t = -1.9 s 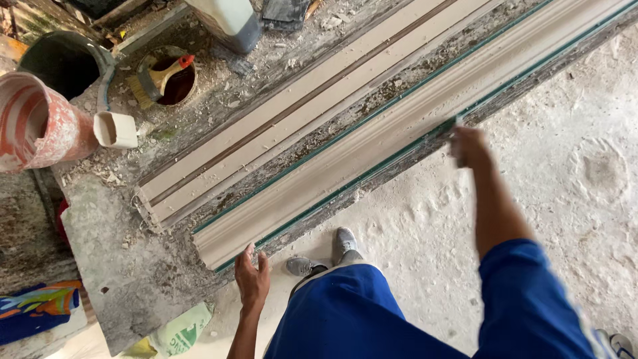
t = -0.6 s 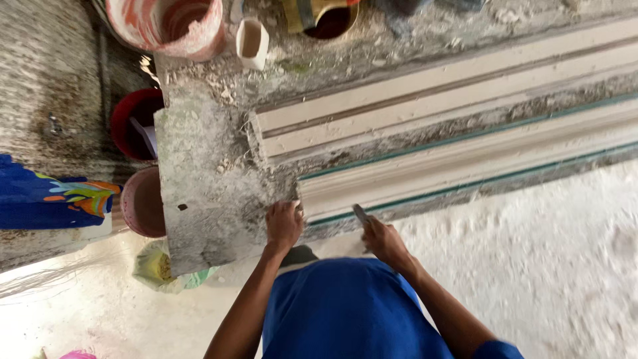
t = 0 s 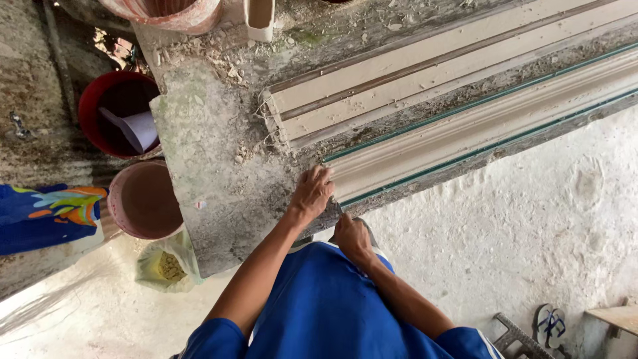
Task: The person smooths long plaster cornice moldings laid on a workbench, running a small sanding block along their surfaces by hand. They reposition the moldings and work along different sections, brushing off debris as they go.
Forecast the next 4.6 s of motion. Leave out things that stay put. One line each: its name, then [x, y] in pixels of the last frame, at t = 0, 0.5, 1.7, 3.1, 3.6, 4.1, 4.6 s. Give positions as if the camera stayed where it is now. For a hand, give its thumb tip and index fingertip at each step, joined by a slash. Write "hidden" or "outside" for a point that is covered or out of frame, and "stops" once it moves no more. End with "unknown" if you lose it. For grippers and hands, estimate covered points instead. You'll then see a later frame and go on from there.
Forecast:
left hand: [326, 188]/[328, 185] [329, 188]/[333, 185] [320, 191]/[325, 190] [323, 206]/[325, 200] [323, 197]/[324, 197] [326, 182]/[321, 180] [324, 183]/[322, 185]
right hand: [339, 219]/[343, 222] [332, 212]/[338, 212] [331, 208]/[336, 207] [327, 194]/[332, 193] [327, 197]/[331, 200] [326, 187]/[333, 188] [331, 197]/[338, 193]

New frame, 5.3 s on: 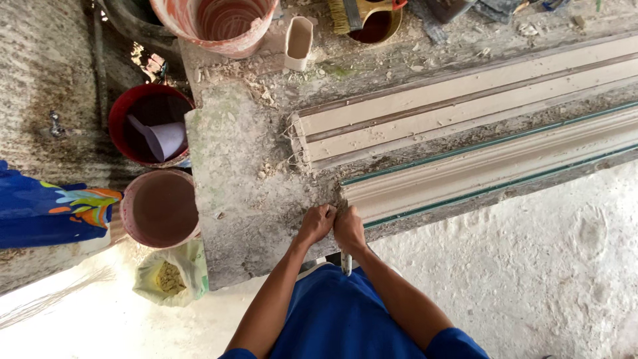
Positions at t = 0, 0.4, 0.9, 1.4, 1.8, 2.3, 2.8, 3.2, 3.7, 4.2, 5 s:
metal putty knife: [345, 236] [372, 237] [348, 245] [381, 236] [371, 218] [368, 226] [368, 222] [350, 230] [356, 236] [354, 232] [370, 216]
left hand: [339, 206]/[335, 211] [344, 214]/[338, 217] [340, 213]/[339, 211] [350, 222]/[349, 221] [351, 215]/[344, 218] [334, 219]/[333, 220] [351, 225]/[347, 228] [350, 233]/[349, 232] [351, 229]/[348, 231] [342, 195]/[341, 191] [332, 214]/[333, 196]
right hand: [338, 215]/[347, 215] [366, 220]/[369, 223] [341, 224]/[346, 226] [370, 219]/[373, 222] [367, 222]/[369, 219] [363, 229]/[364, 222] [364, 220]/[363, 219] [344, 226]/[348, 235] [343, 235]/[345, 225] [342, 216]/[348, 218] [358, 203]/[359, 202]

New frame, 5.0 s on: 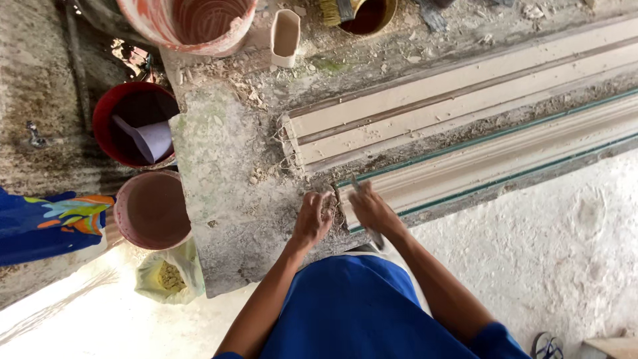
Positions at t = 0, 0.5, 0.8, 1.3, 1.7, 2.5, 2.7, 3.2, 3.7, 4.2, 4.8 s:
metal putty knife: [367, 212] [341, 254] [337, 232] [332, 218] [331, 240] [332, 252] [327, 250] [315, 213] [315, 223] [327, 230] [333, 224]
left hand: [328, 212]/[329, 193] [343, 205]/[336, 202] [342, 198]/[338, 192] [328, 191]/[337, 186] [320, 197]/[329, 182] [305, 206]/[310, 192] [304, 203]/[308, 188] [301, 201]/[301, 181] [292, 205]/[292, 184] [305, 212]/[305, 192] [328, 222]/[327, 213]
right hand: [354, 201]/[356, 198] [341, 274]/[339, 251] [332, 258]/[338, 236] [323, 238]/[330, 215] [325, 251]/[334, 229] [330, 273]/[333, 251] [330, 266]/[332, 247] [318, 234]/[316, 216] [322, 244]/[322, 222] [323, 244]/[333, 227] [318, 244]/[331, 225]

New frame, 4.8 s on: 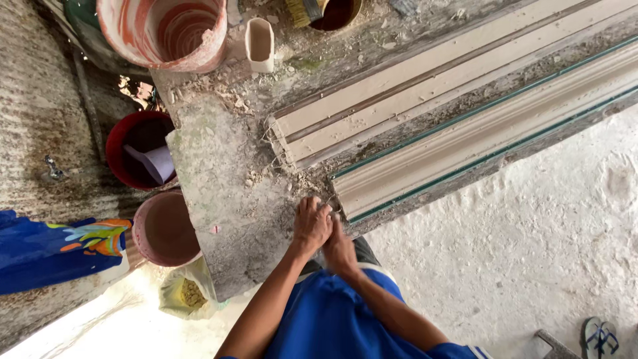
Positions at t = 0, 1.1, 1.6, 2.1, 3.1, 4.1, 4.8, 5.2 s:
metal putty knife: [336, 218] [327, 237] [343, 219] [365, 181] [236, 259] [240, 258] [263, 261] [326, 232]
left hand: [329, 216]/[328, 208] [311, 202]/[308, 195] [329, 192]/[328, 180] [334, 196]/[330, 184] [206, 264]/[218, 257] [202, 259]/[215, 247] [180, 295]/[180, 292] [179, 293]/[148, 306]
right hand: [324, 240]/[334, 220] [324, 248]/[328, 226] [360, 230]/[357, 220] [378, 189]/[367, 173] [250, 257]/[253, 253] [268, 252]/[257, 244] [289, 269]/[272, 249] [342, 251]/[339, 228]

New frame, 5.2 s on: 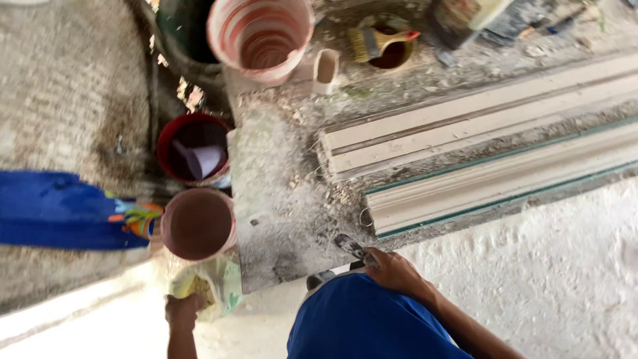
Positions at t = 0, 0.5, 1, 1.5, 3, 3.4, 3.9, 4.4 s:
metal putty knife: [354, 249] [385, 258] [385, 250] [433, 220] [351, 241] [420, 237] [441, 257] [409, 231]
left hand: [198, 289]/[165, 297] [245, 253]/[237, 250] [247, 266]/[239, 268] [310, 271]/[297, 264] [330, 247]/[323, 242] [376, 240]/[371, 230] [351, 255]/[348, 239] [310, 256]/[303, 240]
right hand: [368, 269]/[366, 247] [392, 276]/[394, 257] [394, 266]/[388, 247] [439, 227]/[433, 222] [364, 248]/[354, 238] [429, 247]/[427, 238] [443, 239]/[431, 242] [418, 220]/[409, 222]

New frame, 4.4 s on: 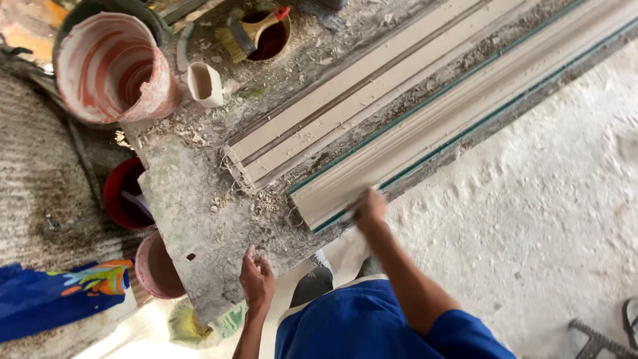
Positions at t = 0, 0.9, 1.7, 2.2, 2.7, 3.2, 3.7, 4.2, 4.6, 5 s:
metal putty knife: [361, 202] [439, 156] [396, 175] [511, 97] [625, 22] [538, 72] [631, 17] outside outside outside
left hand: [263, 259]/[253, 247] [320, 216]/[311, 202] [352, 199]/[330, 181] [425, 146]/[404, 124] [503, 114]/[469, 87] [478, 121]/[449, 95] [577, 59]/[556, 27] [631, 37]/[617, 1] outside outside
right hand: [367, 188]/[359, 192] [447, 133]/[440, 141] [408, 154]/[412, 158] [522, 76]/[511, 86] [626, 7]/[613, 21] [545, 59]/[535, 71] outside/[629, 10] outside outside outside

